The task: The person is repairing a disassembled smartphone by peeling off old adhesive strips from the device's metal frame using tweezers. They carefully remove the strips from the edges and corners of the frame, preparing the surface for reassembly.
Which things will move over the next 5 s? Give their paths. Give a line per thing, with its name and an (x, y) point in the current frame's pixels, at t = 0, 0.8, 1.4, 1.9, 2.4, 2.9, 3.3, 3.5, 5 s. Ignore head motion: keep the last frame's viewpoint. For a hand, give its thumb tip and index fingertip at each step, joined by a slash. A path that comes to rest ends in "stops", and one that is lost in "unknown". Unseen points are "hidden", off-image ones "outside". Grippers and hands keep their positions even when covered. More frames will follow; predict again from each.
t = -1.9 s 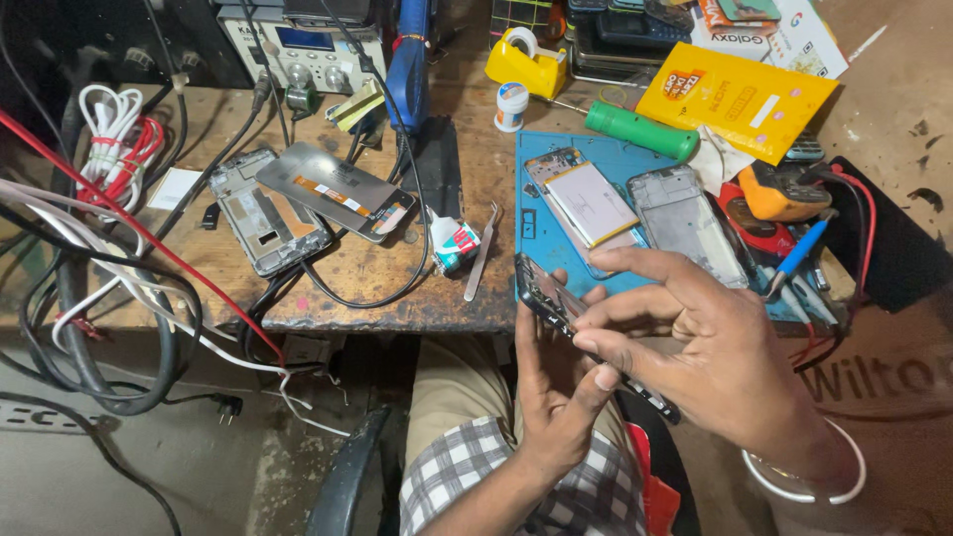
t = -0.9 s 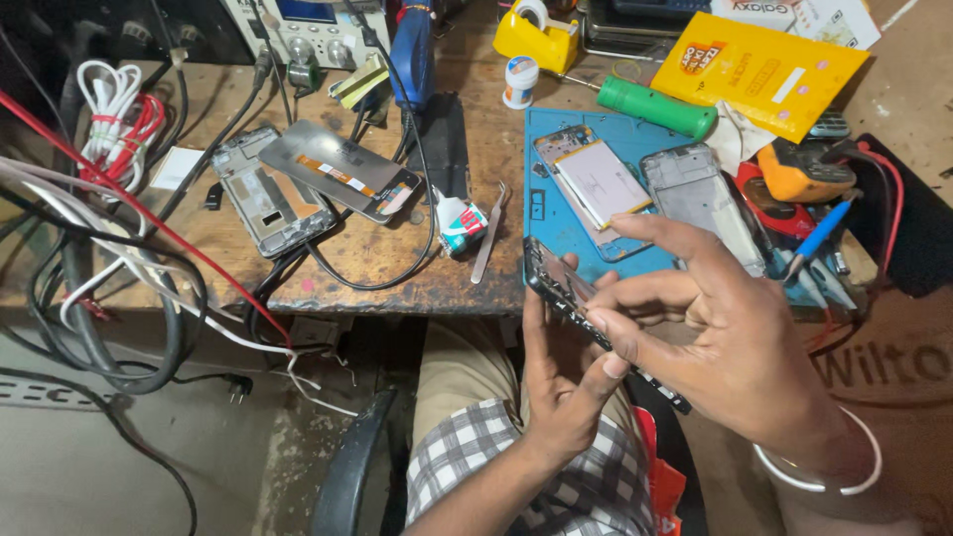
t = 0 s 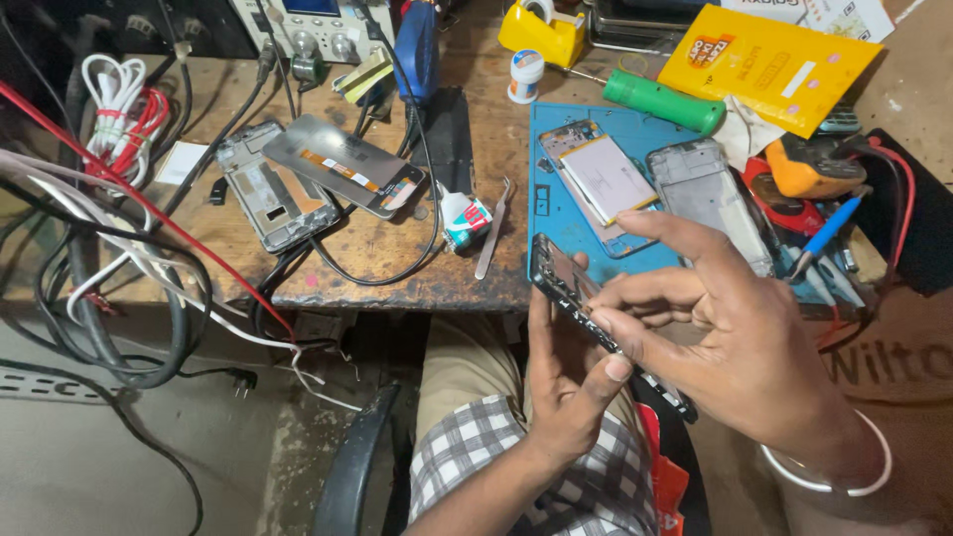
black opened smartphone with circuit board and orange flex cable: (609, 325) (591, 322) (589, 323) (584, 320) (540, 340) (526, 356) (466, 356) (432, 356) (463, 359)
curved metal tweezers: (494, 229) (494, 229) (494, 229) (494, 229) (494, 229) (494, 229) (494, 229) (506, 195) (881, 77)
left hand: (616, 362)/(544, 268) (605, 360)/(533, 270) (600, 362)/(549, 281) (575, 335)/(561, 282) (542, 350)/(531, 299) (525, 359)/(516, 321) (460, 356)/(454, 305) (425, 355)/(421, 301) (447, 352)/(456, 298)
right hand: (617, 325)/(638, 212) (604, 336)/(611, 235) (609, 313)/(629, 223) (604, 313)/(621, 229) (674, 285)/(669, 283) (694, 251)/(715, 232) (550, 256)/(529, 228) (498, 253)/(477, 226) (726, 152)/(751, 128)

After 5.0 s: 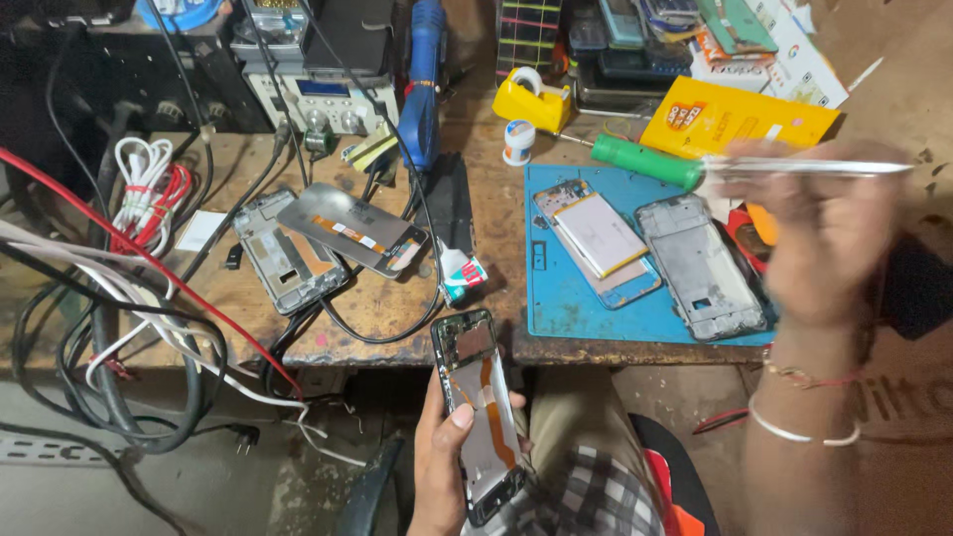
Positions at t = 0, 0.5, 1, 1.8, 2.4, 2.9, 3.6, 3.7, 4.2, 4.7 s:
black opened smartphone with circuit board and orange flex cable: (481, 415) (481, 413) (478, 421) (470, 395) (489, 429) (507, 413) (502, 408) stops
curved metal tweezers: (807, 167) hidden hidden hidden hidden (644, 441) (625, 420) (630, 435) (614, 412) (619, 401)
left hand: (464, 408)/(476, 356) (464, 403)/(477, 355) (460, 404)/(475, 358) (452, 389)/(467, 345) (474, 421)/(487, 376) (512, 433)/(491, 375) (514, 443)/(494, 386) (512, 445)/(492, 388) (509, 442)/(490, 385) (504, 446)/(487, 391)
right hand: (717, 218)/(736, 197) (867, 149)/(882, 139) (875, 155)/(885, 148) (876, 257)/(867, 251) (879, 326)/(852, 299) (553, 434)/(563, 404) (556, 421)/(561, 407) (558, 422)/(565, 410) (544, 415)/(557, 399) (575, 435)/(586, 409)

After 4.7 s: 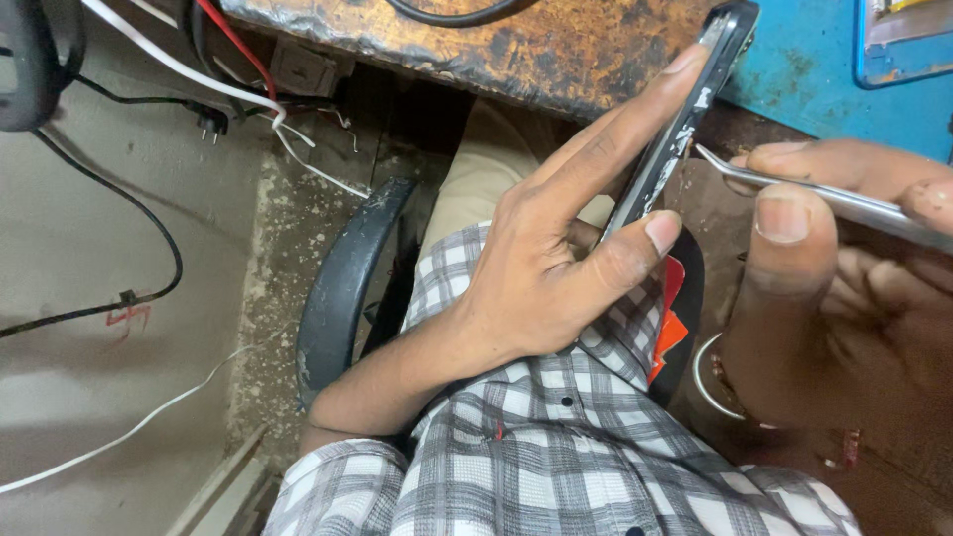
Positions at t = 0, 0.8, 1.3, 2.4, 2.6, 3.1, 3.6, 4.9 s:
black opened smartphone with circuit board and orange flex cable: (667, 156) (634, 195) (666, 165) (673, 154) (672, 157) (685, 157) (684, 160) (669, 165)
curved metal tweezers: (834, 195) outside hidden hidden hidden hidden (832, 210) (878, 276)
bare grey metal phone frame: outside outside outside (763, 192) (761, 192) (762, 189) (738, 170) (720, 173)
left hand: (648, 234)/(648, 119) (671, 226)/(649, 108) (705, 192)/(654, 70) (702, 204)/(662, 49) (702, 208)/(660, 56) (720, 224)/(675, 45) (732, 246)/(676, 26) (704, 252)/(642, 48)
right hand: (780, 246)/(852, 215) outside (929, 153)/outside (723, 312)/(802, 226) (713, 303)/(795, 219) (712, 301)/(787, 174) (685, 307)/(719, 225) (755, 332)/(823, 237)

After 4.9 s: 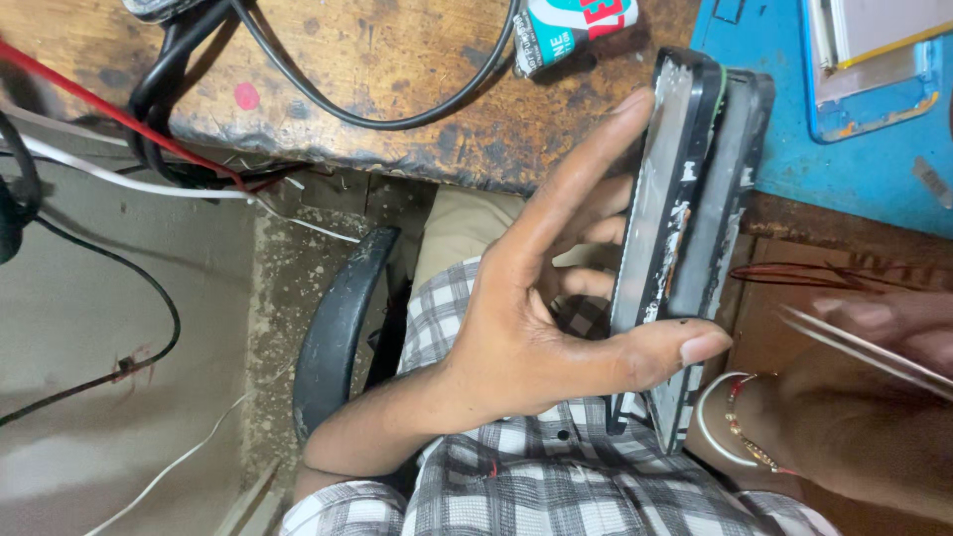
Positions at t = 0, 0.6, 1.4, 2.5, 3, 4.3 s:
black opened smartphone with circuit board and orange flex cable: (660, 246) (673, 249) (672, 243) (655, 233) (670, 250) (627, 266)
curved metal tweezers: (879, 354) (827, 369) (838, 366) (832, 354) hidden hidden
bare grey metal phone frame: (715, 261) (724, 273) (746, 269) (726, 258) (746, 283) (710, 292)
left hand: (699, 343)/(626, 115) (700, 355)/(632, 120) (700, 358)/(635, 110) (686, 345)/(629, 93) (698, 362)/(642, 119) (646, 366)/(614, 141)
right hand: (753, 410)/(820, 300) (724, 392)/(808, 302) (705, 388)/(803, 310) (700, 361)/(813, 296) (846, 379)/(826, 334) (715, 337)/(709, 316)

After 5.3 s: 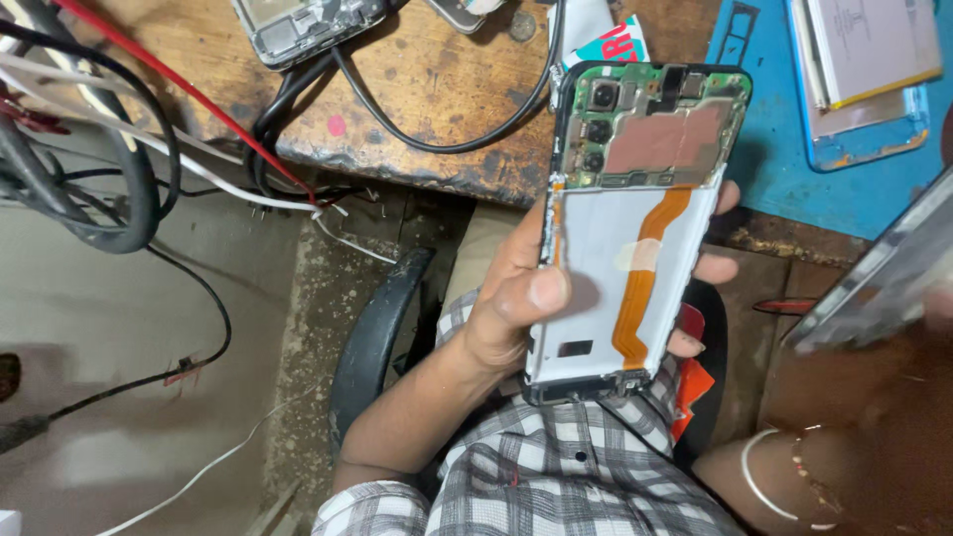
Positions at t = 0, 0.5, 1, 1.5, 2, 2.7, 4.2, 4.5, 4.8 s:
black opened smartphone with circuit board and orange flex cable: (628, 235) (733, 308) (692, 343) (691, 342) (686, 336) (687, 340) (702, 346) (685, 339) (687, 326)
curved metal tweezers: hidden hidden (947, 472) (872, 443) (859, 425) (871, 459) (936, 344) (874, 376) (857, 388)
bare grey metal phone frame: (886, 261) outside outside stops
left hand: (560, 286)/(648, 185) (635, 264)/(719, 222) (674, 269)/(717, 263) (679, 272)/(740, 247) (680, 271)/(735, 250) (680, 289)/(737, 251) (684, 304)/(725, 275) (694, 328)/(688, 304) (690, 320)/(684, 314)
right hand: (794, 336)/(823, 303) (885, 303)/outside (739, 365)/(823, 346) (718, 354)/(848, 389) (713, 344)/(832, 374) (716, 351)/(827, 353) (774, 342)/(882, 337) (741, 355)/(759, 339) (749, 351)/(803, 362)

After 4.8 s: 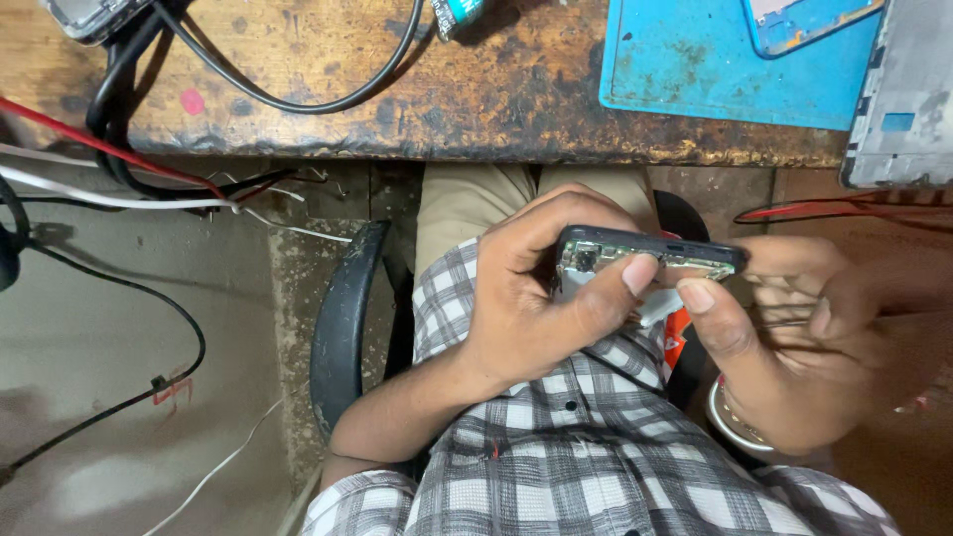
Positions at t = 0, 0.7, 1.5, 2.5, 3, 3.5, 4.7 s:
black opened smartphone with circuit board and orange flex cable: (640, 277) (640, 268) (641, 284) (685, 286) (637, 259) (705, 262) (732, 301)
curved metal tweezers: (834, 314) (869, 303) (878, 310) outside hidden hidden hidden
left hand: (638, 273)/(631, 266) (632, 260)/(627, 258) (621, 239)/(619, 240) (687, 273)/(700, 220) (631, 244)/(626, 177) (683, 310)/(682, 181) (660, 293)/(691, 217)
right hand: (714, 291)/(774, 294) (715, 274)/(813, 282) (704, 287)/(805, 296) (772, 226)/(878, 215) outside (947, 98)/outside (743, 243)/(795, 185)

